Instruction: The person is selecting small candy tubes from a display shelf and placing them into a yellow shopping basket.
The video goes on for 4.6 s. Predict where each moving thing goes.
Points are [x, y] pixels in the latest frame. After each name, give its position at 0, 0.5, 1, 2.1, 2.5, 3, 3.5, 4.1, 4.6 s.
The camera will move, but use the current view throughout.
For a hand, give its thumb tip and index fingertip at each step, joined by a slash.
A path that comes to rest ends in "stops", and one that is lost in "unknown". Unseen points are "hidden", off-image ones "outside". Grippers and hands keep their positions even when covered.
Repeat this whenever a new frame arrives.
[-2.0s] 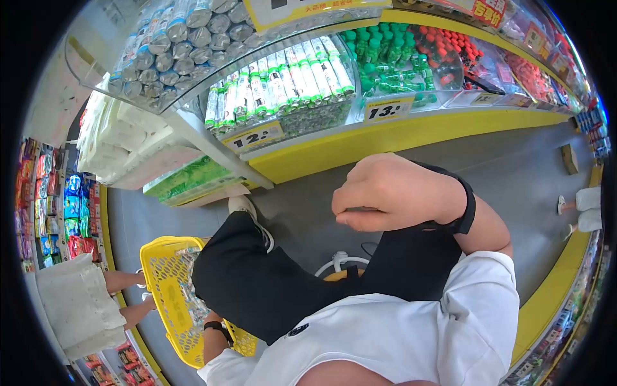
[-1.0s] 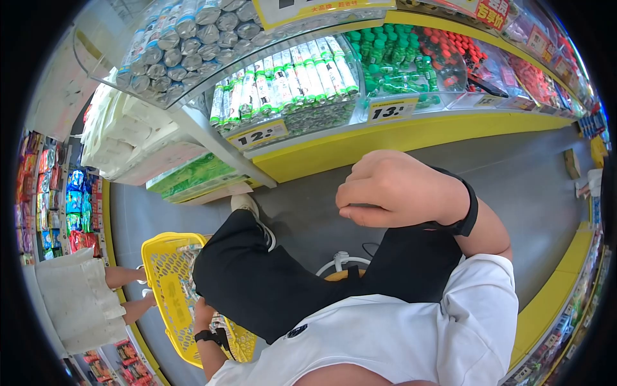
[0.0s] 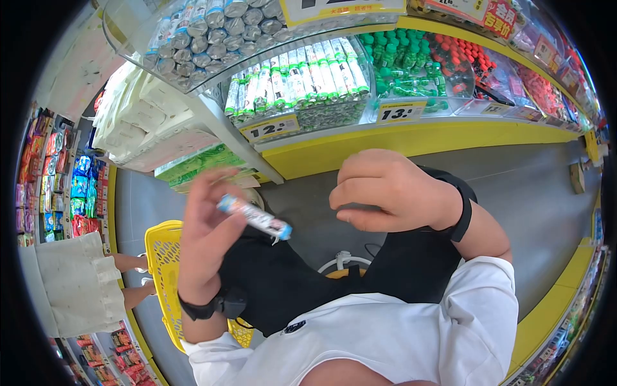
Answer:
white candy tube with blue ends: [255, 217] [336, 193] [331, 202] hidden outside outside hidden hidden hidden
left hand: [244, 216]/[228, 165] [332, 185]/[335, 130] [326, 192]/[333, 137] [231, 135]/[179, 91] [228, 141]/[180, 92] [223, 145]/[180, 91] [224, 146]/[180, 91] unknown
right hand: [345, 217]/[343, 206] [356, 229]/[342, 194] [353, 238]/[336, 204] unknown

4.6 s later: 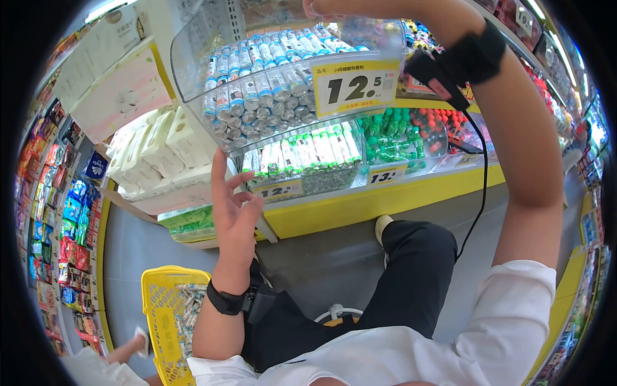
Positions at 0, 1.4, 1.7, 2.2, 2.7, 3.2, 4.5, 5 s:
white candy tube with blue ends: hidden hidden hidden hidden hidden [179, 307] [333, 239] [336, 230]
left hand: [256, 202]/[221, 151] [200, 318]/[201, 313] [215, 337]/[217, 331] [220, 345]/[219, 342] [212, 341]/[209, 338] [180, 304]/[176, 294] [335, 226]/[324, 195] [302, 224]/[298, 192]
right hand: [319, 9]/[318, 11] [351, 269]/[350, 264] [346, 267]/[346, 261] [341, 264]/[342, 258] [340, 264]/[341, 258] [341, 266]/[348, 259] [347, 263]/[342, 228] [346, 256]/[337, 218]

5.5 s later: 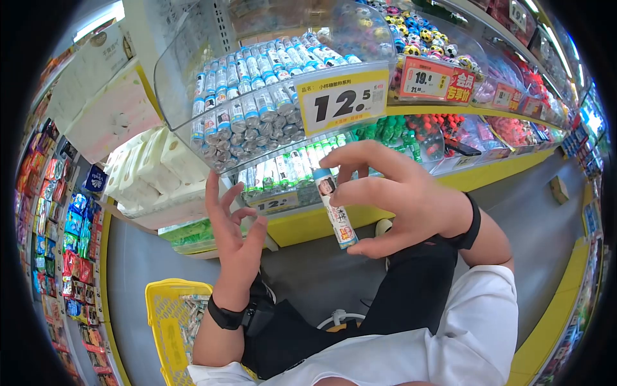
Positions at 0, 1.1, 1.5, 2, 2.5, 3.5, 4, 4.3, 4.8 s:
white candy tube with blue ends: [335, 208] [307, 32] [307, 42] hidden hidden hidden hidden hidden hidden
left hand: [257, 218]/[213, 174] [255, 223]/[218, 176] [255, 224]/[219, 176] [255, 226]/[218, 176] [255, 224]/[218, 176] [236, 230]/[215, 192] [163, 290]/[166, 288] [198, 320]/[196, 318] [215, 352]/[212, 350]
right hand: [355, 244]/[337, 200] [314, 51]/[296, 31] [317, 52]/[306, 43] [308, 44]/[308, 54] [297, 21]/[301, 24] [349, 270]/[351, 265] [353, 272]/[357, 267] [352, 274]/[357, 269] [349, 271]/[353, 266]

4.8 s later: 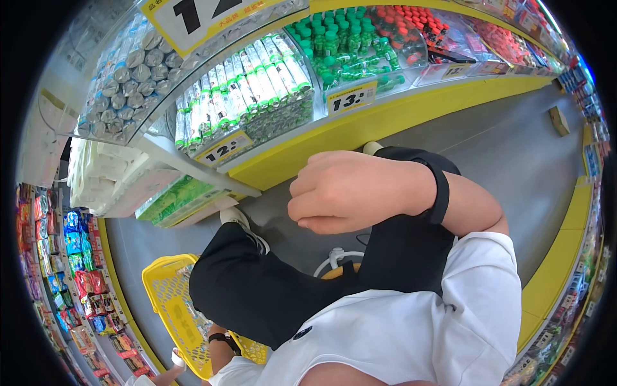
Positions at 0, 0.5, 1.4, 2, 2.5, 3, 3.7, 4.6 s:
white candy tube with blue ends: hidden hidden [161, 289] [269, 184] [281, 192] [253, 141] hidden hidden
left hand: [224, 319]/[220, 317] [225, 319]/[222, 316] [156, 283]/[150, 278] [254, 162]/[262, 149] [268, 168]/[277, 157] [167, 164]/[121, 143] [172, 170]/[122, 144] [171, 177]/[120, 146]
right hand: [309, 224]/[313, 215] [308, 222]/[310, 215] [307, 224]/[310, 217] [310, 221]/[290, 185] [306, 222]/[280, 186] [291, 189]/[244, 132] unknown

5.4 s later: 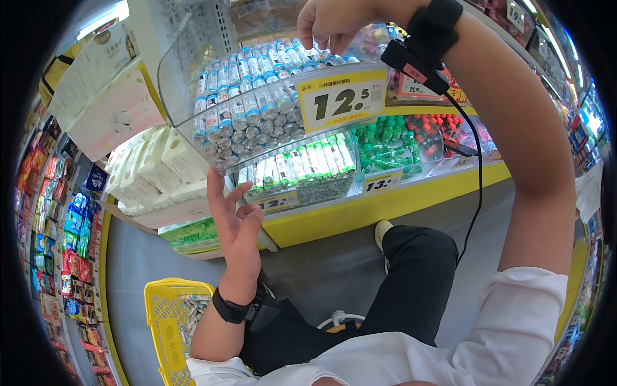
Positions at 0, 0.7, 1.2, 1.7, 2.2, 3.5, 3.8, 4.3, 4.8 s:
white candy tube with blue ends: hidden hidden hidden hidden hidden hidden [187, 324] [254, 267] [335, 226]
right hand: [319, 37]/[308, 45] [340, 181]/[344, 174] [352, 269]/[353, 263] [355, 272]/[359, 265] [349, 271]/[349, 265] [348, 268]/[349, 263] [349, 269]/[350, 264] [347, 267]/[340, 256] [348, 254]/[336, 218]

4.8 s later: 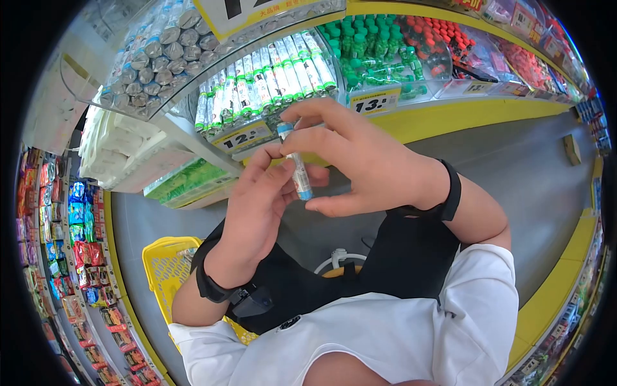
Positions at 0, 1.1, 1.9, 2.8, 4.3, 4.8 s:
white candy tube with blue ends: [295, 162] [290, 105] outside outside hidden hidden
left hand: [286, 157]/[299, 149] [190, 155]/[150, 126] [191, 162]/[143, 123] [192, 166]/[144, 125] [120, 223]/[117, 191] [180, 265]/[182, 265]
right hand: [317, 200]/[287, 152] [322, 152]/[289, 91] unknown

